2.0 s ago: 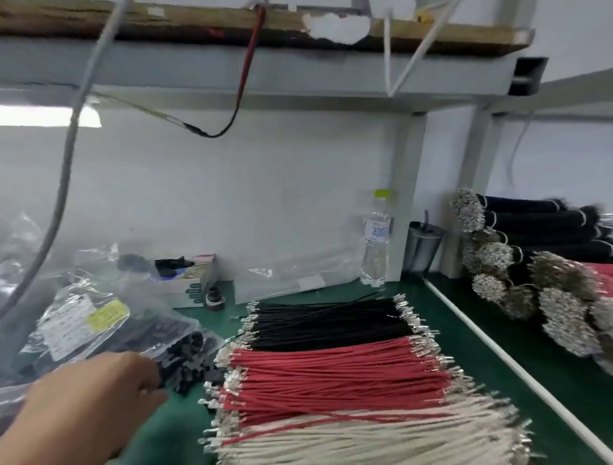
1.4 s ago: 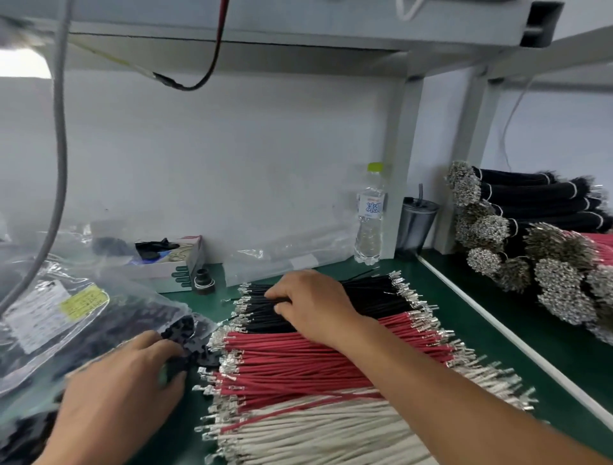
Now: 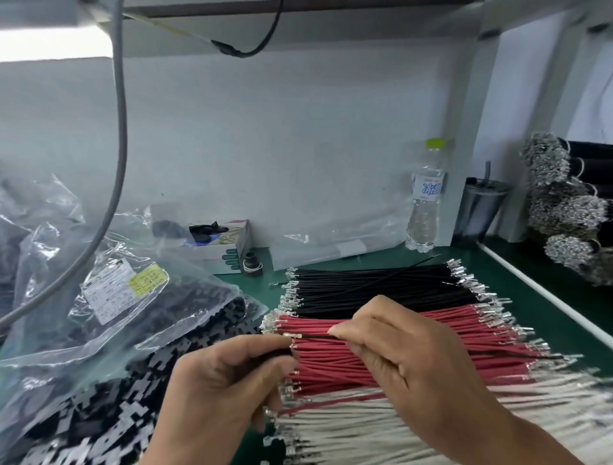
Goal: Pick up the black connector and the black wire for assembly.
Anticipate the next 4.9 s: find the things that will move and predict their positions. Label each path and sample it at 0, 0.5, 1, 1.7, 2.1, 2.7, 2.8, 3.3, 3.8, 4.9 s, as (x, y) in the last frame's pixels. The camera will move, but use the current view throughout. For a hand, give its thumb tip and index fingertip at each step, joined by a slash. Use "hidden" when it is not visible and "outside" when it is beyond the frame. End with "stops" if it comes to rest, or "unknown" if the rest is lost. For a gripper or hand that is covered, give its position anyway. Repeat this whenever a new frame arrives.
black connector: (276, 355) (290, 362) (292, 375) (291, 370) (294, 370) (282, 353) (286, 357) (291, 357) (295, 366) (299, 393)
black wire: (316, 337) (330, 354) (327, 369) (320, 364) (320, 366) (453, 381) (444, 380) (335, 349) (336, 350) (469, 391)
red wire: hidden hidden hidden hidden hidden (308, 404) (308, 400) (332, 368) (336, 359) (324, 394)
left hand: (294, 378)/(296, 351) (302, 393)/(311, 354) (302, 387)/(312, 361) (301, 388)/(302, 358) (302, 384)/(302, 355) (289, 363)/(288, 339) (289, 364)/(289, 336) (281, 367)/(292, 346) (290, 367)/(300, 355) (317, 412)/(323, 389)
right hand: (346, 332)/(331, 329) (349, 342)/(345, 355) (342, 360)/(338, 366) (329, 355)/(330, 365) (327, 358)/(329, 364) (311, 394)/(322, 388) (307, 416)/(317, 408) (340, 362)/(342, 369) (348, 366)/(349, 365) (332, 381)/(339, 390)

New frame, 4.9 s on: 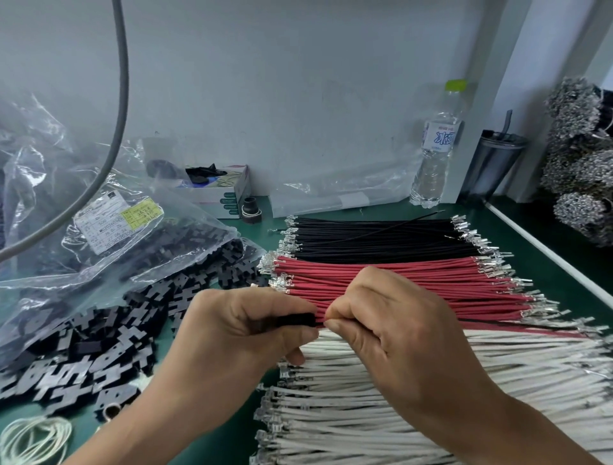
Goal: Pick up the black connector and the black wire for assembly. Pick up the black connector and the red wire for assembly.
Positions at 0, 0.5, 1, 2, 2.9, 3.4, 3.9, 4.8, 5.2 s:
black connector: (296, 320) (273, 292) (275, 292) (277, 292) (278, 311) (289, 301) (268, 281) (543, 282) (545, 276)
black wire: (469, 321) (314, 298) hidden hidden hidden hidden hidden outside outside
red wire: (321, 323) (425, 312) hidden hidden hidden hidden hidden outside outside
white wire: hidden hidden (307, 302) (285, 296) (306, 301) (333, 287) (324, 269) outside outside
left hand: (313, 339)/(321, 317) (282, 306)/(292, 279) (285, 308)/(289, 281) (295, 314)/(298, 280) (304, 340)/(305, 313) (308, 331)/(307, 301) (285, 304)/(287, 278) (239, 311)/(251, 281) (232, 293)/(239, 274)
right hand: (330, 312)/(335, 322) (318, 356)/(324, 364) (336, 310)/(333, 317) (341, 300)/(330, 290) (323, 300)/(317, 309) (329, 286)/(338, 294) (326, 292)/(333, 274) outside (338, 233)/(326, 223)

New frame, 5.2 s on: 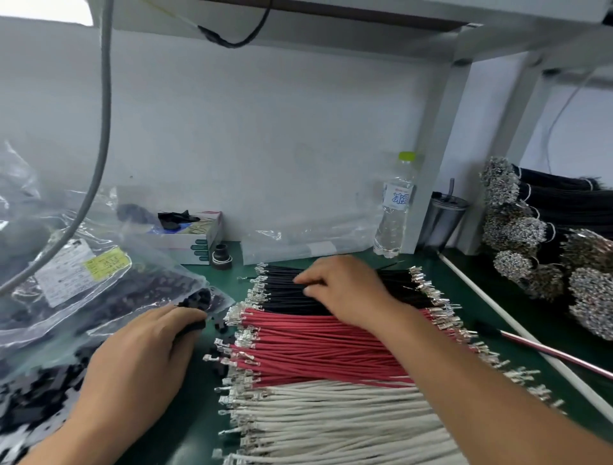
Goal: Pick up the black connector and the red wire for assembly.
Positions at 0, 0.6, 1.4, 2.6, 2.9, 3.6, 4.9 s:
black connector: (194, 321) (198, 314) (248, 360) (243, 337) (243, 342) (242, 351) (244, 360)
black wire: hidden (294, 267) (413, 360) (405, 347) (274, 333) hidden (285, 364)
red wire: hidden hidden hidden (274, 331) (274, 339) (270, 349) (285, 360)
left hand: (193, 346)/(202, 326) (207, 327)/(214, 294) (258, 378)/(266, 354) (239, 345)/(246, 334) (244, 341)/(252, 340) (238, 339)/(255, 345) (257, 372)/(261, 363)
right hand: (302, 284)/(292, 273) (317, 264)/(307, 263) (275, 347)/(277, 351) (291, 336)/(276, 329) (292, 339)/(280, 334) (302, 342)/(290, 341) (292, 357)/(302, 360)

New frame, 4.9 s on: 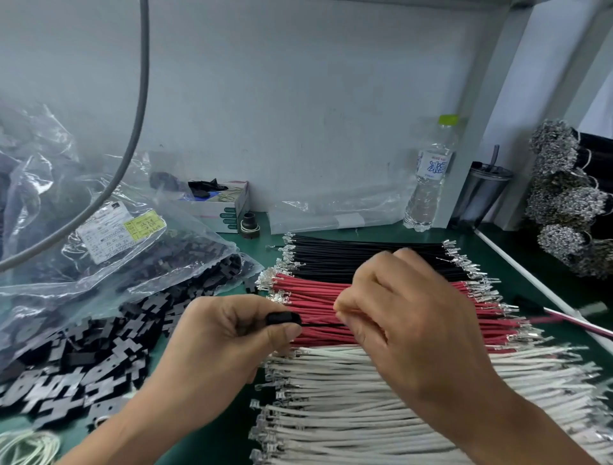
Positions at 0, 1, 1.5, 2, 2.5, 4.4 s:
black connector: (283, 318) (284, 315) (283, 320) (283, 322) (287, 323) outside
black wire: (324, 324) (422, 353) (490, 373) (423, 353) (367, 335) outside
red wire: (324, 320) hidden hidden hidden hidden outside
white wire: hidden (324, 321) (318, 323) (319, 323) (320, 327) outside
left hand: (296, 330)/(299, 323) (296, 338)/(299, 313) (299, 342)/(303, 323) (301, 340)/(299, 337) (304, 339)/(304, 334) (255, 316)/(265, 288)
right hand: (330, 318)/(341, 321) (332, 324)/(331, 332) (327, 318)/(324, 324) (329, 315)/(329, 324) (324, 321)/(321, 319) outside

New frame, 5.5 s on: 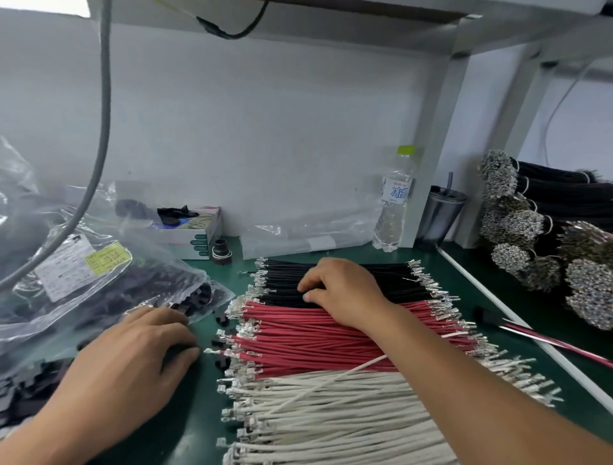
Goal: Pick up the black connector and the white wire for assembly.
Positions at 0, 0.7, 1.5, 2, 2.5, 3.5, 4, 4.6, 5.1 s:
black connector: hidden hidden (217, 316) (240, 335) (243, 344) (241, 329) (226, 317) (217, 309) (225, 311)
black wire: hidden hidden (274, 311) (277, 326) (277, 342) (282, 321) (366, 309) (358, 304) (367, 303)
left hand: (196, 349)/(194, 353) (216, 372)/(210, 351) (215, 335)/(222, 300) (245, 362)/(246, 327) (250, 369)/(253, 334) (247, 347)/(246, 319) (230, 332)/(230, 308) (212, 320)/(211, 303) (217, 323)/(221, 301)
right hand: (301, 292)/(295, 285) (297, 293)/(293, 292) (302, 311)/(288, 304) (299, 322)/(287, 314) (295, 336)/(281, 344) (305, 331)/(304, 323) (272, 357)/(283, 351) (270, 345)/(270, 347) (288, 332)/(283, 336)

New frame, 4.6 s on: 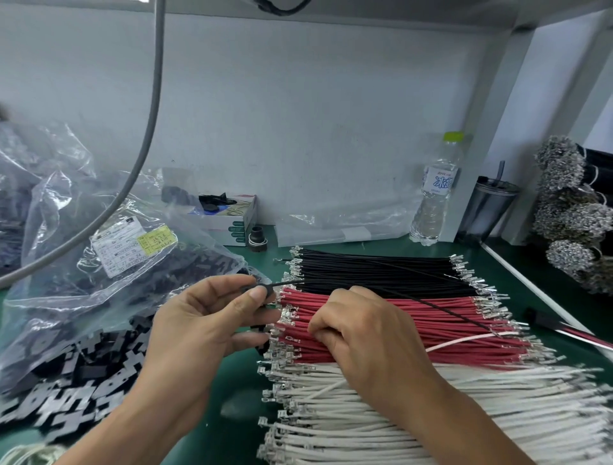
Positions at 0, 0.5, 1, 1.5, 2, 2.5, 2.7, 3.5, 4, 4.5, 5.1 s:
black connector: (262, 291) (271, 294) (282, 301) (285, 308) (288, 323) (298, 322) (293, 329) (284, 323) (294, 330) (292, 332) (298, 342)
black wire: (407, 295) (417, 294) (359, 281) (463, 308) (464, 325) (465, 341) (321, 335) (325, 333) hidden hidden hidden
red wire: hidden (317, 323) (319, 311) (322, 307) (318, 324) (316, 322) (321, 328) (345, 334) hidden hidden hidden
white wire: hidden hidden hidden hidden hidden hidden hidden hidden (331, 335) (321, 343) (323, 345)
left hand: (259, 301)/(257, 286) (264, 305)/(266, 285) (273, 309)/(280, 299) (284, 306)/(290, 303) (288, 316)/(290, 322) (293, 323)/(299, 313) (304, 349)/(308, 324) (294, 334)/(297, 321) (301, 351)/(308, 327) (301, 348)/(307, 328) (311, 355)/(312, 338)
right hand: (311, 331)/(312, 333) (330, 320)/(325, 323) (340, 320)/(322, 312) (345, 310)/(328, 306) (339, 319)/(325, 319) (328, 321)/(318, 322) (331, 327)/(327, 327) (325, 395)/(329, 387) (346, 333)/(342, 339) (336, 343)/(333, 346) (334, 342)/(337, 348)

